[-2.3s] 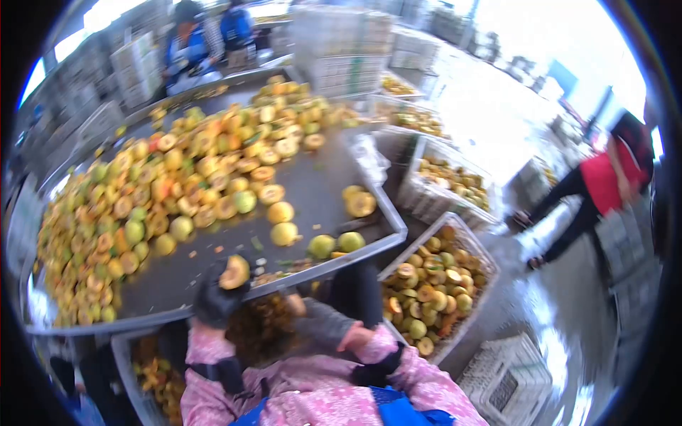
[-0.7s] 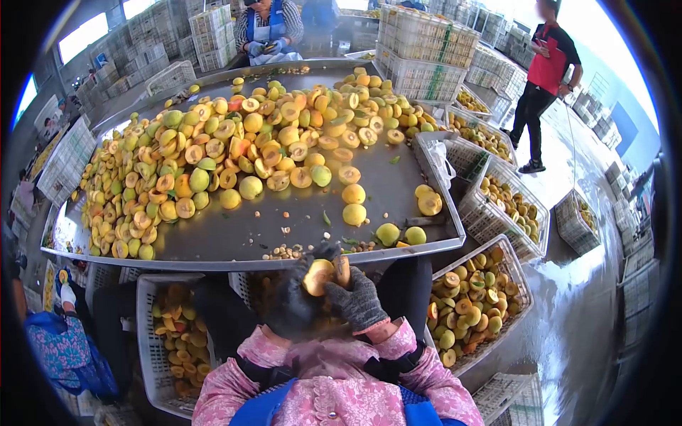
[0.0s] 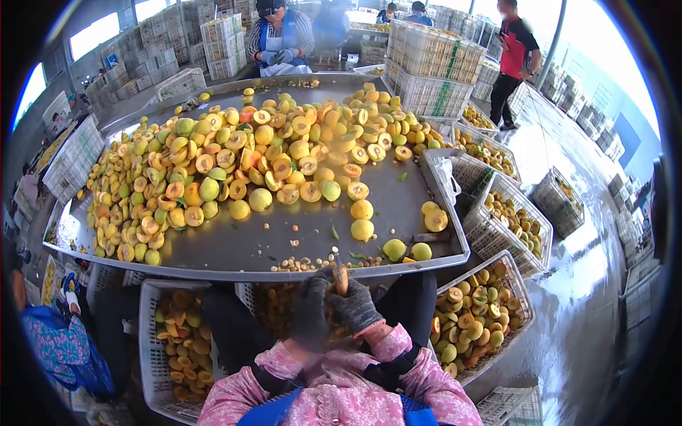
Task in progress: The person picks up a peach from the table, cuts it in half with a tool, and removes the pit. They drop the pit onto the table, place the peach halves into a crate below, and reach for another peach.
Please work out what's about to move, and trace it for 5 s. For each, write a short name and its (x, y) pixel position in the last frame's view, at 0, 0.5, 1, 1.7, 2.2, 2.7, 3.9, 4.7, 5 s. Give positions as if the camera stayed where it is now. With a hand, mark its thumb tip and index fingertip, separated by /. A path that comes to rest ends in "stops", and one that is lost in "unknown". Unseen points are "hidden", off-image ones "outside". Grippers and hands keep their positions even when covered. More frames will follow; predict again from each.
wooden-handled pitting knife: (340, 277) (332, 301) (328, 299) (321, 309) (313, 311) (309, 316) (311, 320) (304, 316) (316, 313)
yellow peach half: (314, 288) (303, 286) (311, 292) (308, 299) (304, 302) (306, 310) (306, 309) (306, 306) (293, 305)
left hand: (331, 294)/(329, 275) (310, 280)/(309, 259) (304, 279)/(312, 264) (320, 304)/(307, 281) (310, 297)/(311, 285) (309, 303)/(315, 297) (306, 294)/(317, 295) (297, 296)/(306, 292) (291, 299)/(294, 287)
right hand: (326, 295)/(329, 287) (325, 321)/(328, 304) (320, 321)/(316, 297) (311, 327)/(309, 311) (309, 332)/(308, 323) (305, 337)/(306, 326) (314, 343)/(297, 336) (303, 332)/(298, 329) (313, 326)/(308, 324)

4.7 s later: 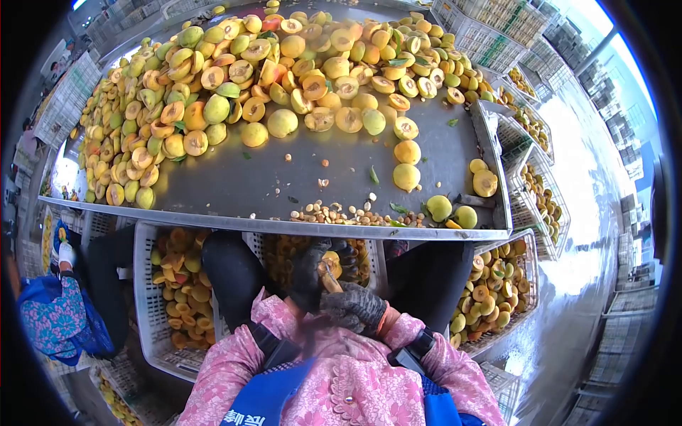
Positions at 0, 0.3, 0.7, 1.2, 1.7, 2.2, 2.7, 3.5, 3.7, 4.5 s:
wooden-handled pitting knife: (330, 282) (350, 285) (349, 274) (364, 270) (401, 256) (399, 221) (392, 235) (357, 249) (353, 249) (348, 272)
yellow peach half: (407, 152) (407, 152) (407, 152) (416, 152) (371, 179) (375, 239) (340, 233) (342, 240) (340, 240) (338, 256)
left hand: (322, 252)/(332, 247) (318, 262)/(323, 247) (183, 227)/(177, 220) (422, 160)/(415, 142) (369, 149)/(399, 159) (388, 245)/(394, 223) (351, 233)/(351, 206) (347, 232)/(346, 211) (331, 225)/(344, 212) (341, 242)/(353, 235)
right hand: (329, 303)/(321, 297) (345, 304)/(337, 296) (342, 293)/(346, 282) (356, 291)/(359, 279) (397, 276)/(388, 260) (381, 240)/(383, 223) (372, 247)/(376, 236) (352, 276)/(344, 260) (342, 273)/(331, 256) (349, 295)/(336, 275)

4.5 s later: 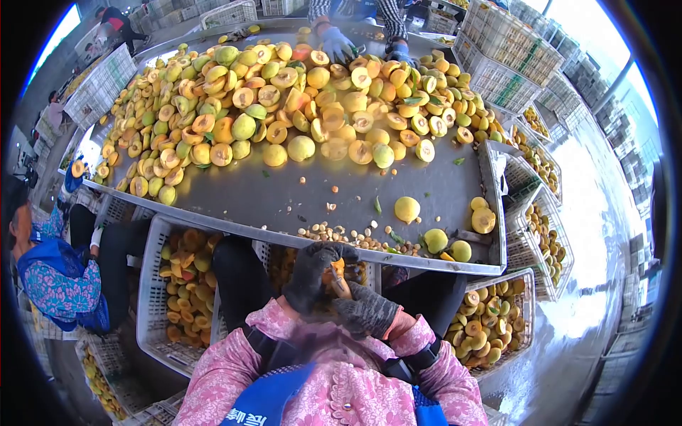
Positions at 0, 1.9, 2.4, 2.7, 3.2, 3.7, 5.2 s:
wooden-handled pitting knife: (340, 285) (397, 287) (386, 270) (378, 272) (373, 281) (356, 287) (328, 296)
yellow peach half: (407, 209) (374, 225) (365, 258) (365, 260) (359, 267) (353, 271) (326, 282)
left hand: (337, 257)/(349, 253) (397, 236)/(406, 216) (387, 269)/(394, 250) (388, 267)/(393, 252) (373, 276)/(382, 259) (356, 267)/(360, 254) (331, 278)/(334, 268)
right hand: (339, 305)/(329, 287) (394, 305)/(388, 298) (380, 293)/(385, 269) (367, 293)/(370, 268) (363, 306)/(362, 283) (353, 308)/(347, 294) (315, 320)/(318, 308)

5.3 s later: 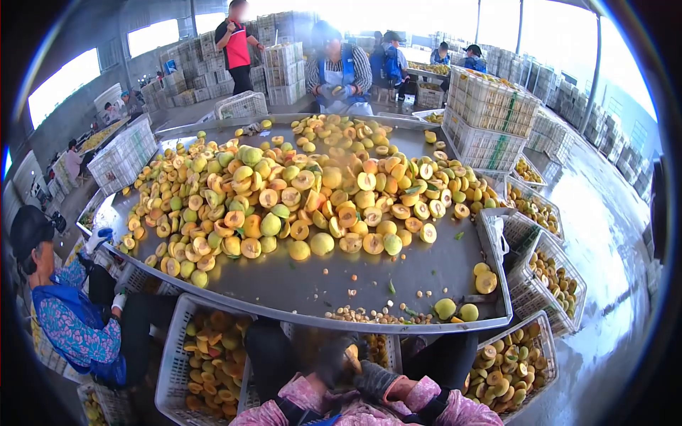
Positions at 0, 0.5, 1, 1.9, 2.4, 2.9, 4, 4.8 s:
wooden-handled pitting knife: (355, 363) (347, 363) (345, 363) (338, 368) (379, 366) (359, 360) hidden (401, 306)
yellow peach half: (351, 353) (343, 351) (340, 351) (340, 352) (306, 343) hidden hidden hidden
orange peach half: hidden hidden hidden hidden hidden hidden (304, 245) (375, 316)
left hand: (359, 348)/(361, 346) (344, 347)/(345, 337) (346, 350)/(347, 349) (344, 352)/(345, 344) (316, 348)/(318, 336) (218, 305)/(219, 293) (320, 251)/(302, 222) (372, 324)/(376, 306)
right hand: (344, 382)/(347, 374) (337, 382)/(341, 370) (330, 387)/(336, 379) (338, 393)/(332, 387) (370, 383)/(372, 376) (357, 377)/(361, 371) (352, 356)/(346, 350) (389, 319)/(391, 305)

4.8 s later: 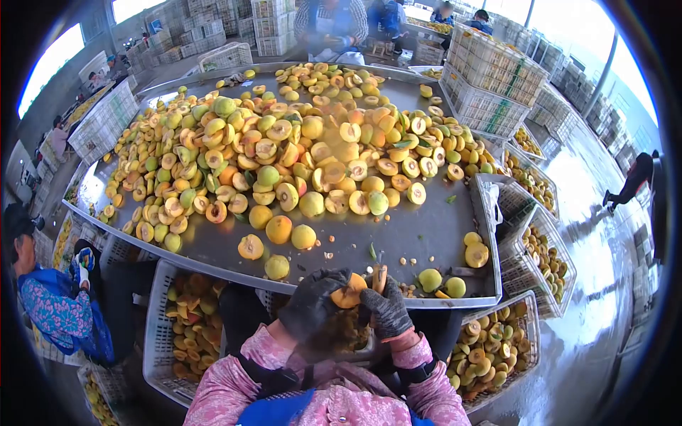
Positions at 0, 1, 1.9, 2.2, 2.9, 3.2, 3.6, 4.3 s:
wooden-handled pitting knife: (379, 279) (360, 296) (342, 317) (337, 318) (332, 316) (331, 327) (336, 332) (338, 351)
orange peach half: (347, 291) (334, 299) (333, 311) (330, 310) (324, 309) (326, 318) (331, 320) (337, 337)
left hand: (344, 300)/(349, 280) (358, 316)/(351, 281) (328, 298)/(341, 289) (325, 296)/(338, 289) (320, 297)/(330, 287) (339, 325)/(330, 302) (329, 307)/(338, 305) (338, 327)/(348, 329)
right hand: (364, 293)/(368, 276) (344, 312)/(348, 295) (334, 312)/(325, 309) (322, 327)/(319, 314) (316, 324)/(319, 317) (320, 347)/(317, 337) (330, 351)/(327, 343) (342, 360)/(331, 359)

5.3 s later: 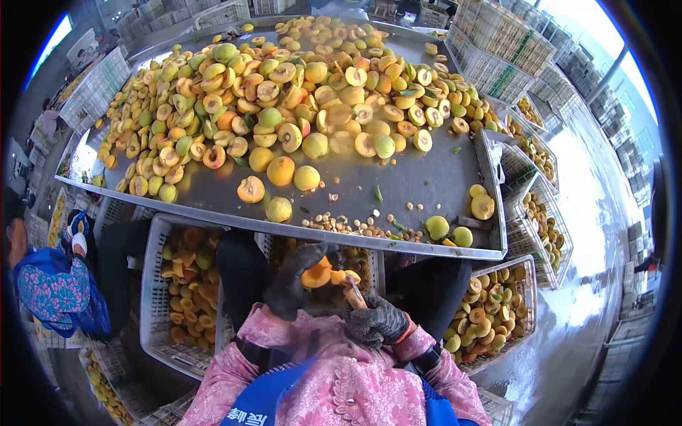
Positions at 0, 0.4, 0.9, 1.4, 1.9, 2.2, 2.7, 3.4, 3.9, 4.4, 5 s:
wooden-handled pitting knife: (355, 297) (349, 289) (344, 290) (350, 279) (373, 258) (370, 243) (375, 247) (356, 268) (360, 270) (351, 275) (346, 283)
yellow peach half: (250, 190) (250, 190) (250, 190) (250, 190) (297, 199) (346, 244) (356, 256) (353, 255) (346, 260) (344, 265) (344, 270)
left hand: (324, 267)/(329, 250) (338, 269)/(341, 260) (336, 276)/(335, 265) (210, 200)/(202, 196) (308, 208)/(303, 185) (351, 243)/(355, 223) (367, 263)/(362, 231) (355, 254)/(354, 236) (343, 249)/(352, 241) (341, 260)/(342, 244) (346, 265)/(348, 252)
right hand: (353, 311)/(345, 304) (349, 305)/(343, 307) (341, 307)/(342, 312) (345, 305)/(343, 298) (358, 271)/(360, 260) (350, 262)/(357, 237) (360, 263)/(370, 241) (348, 281)/(346, 259) (356, 289)/(359, 274) (339, 296)/(339, 279) (346, 302)/(348, 291)

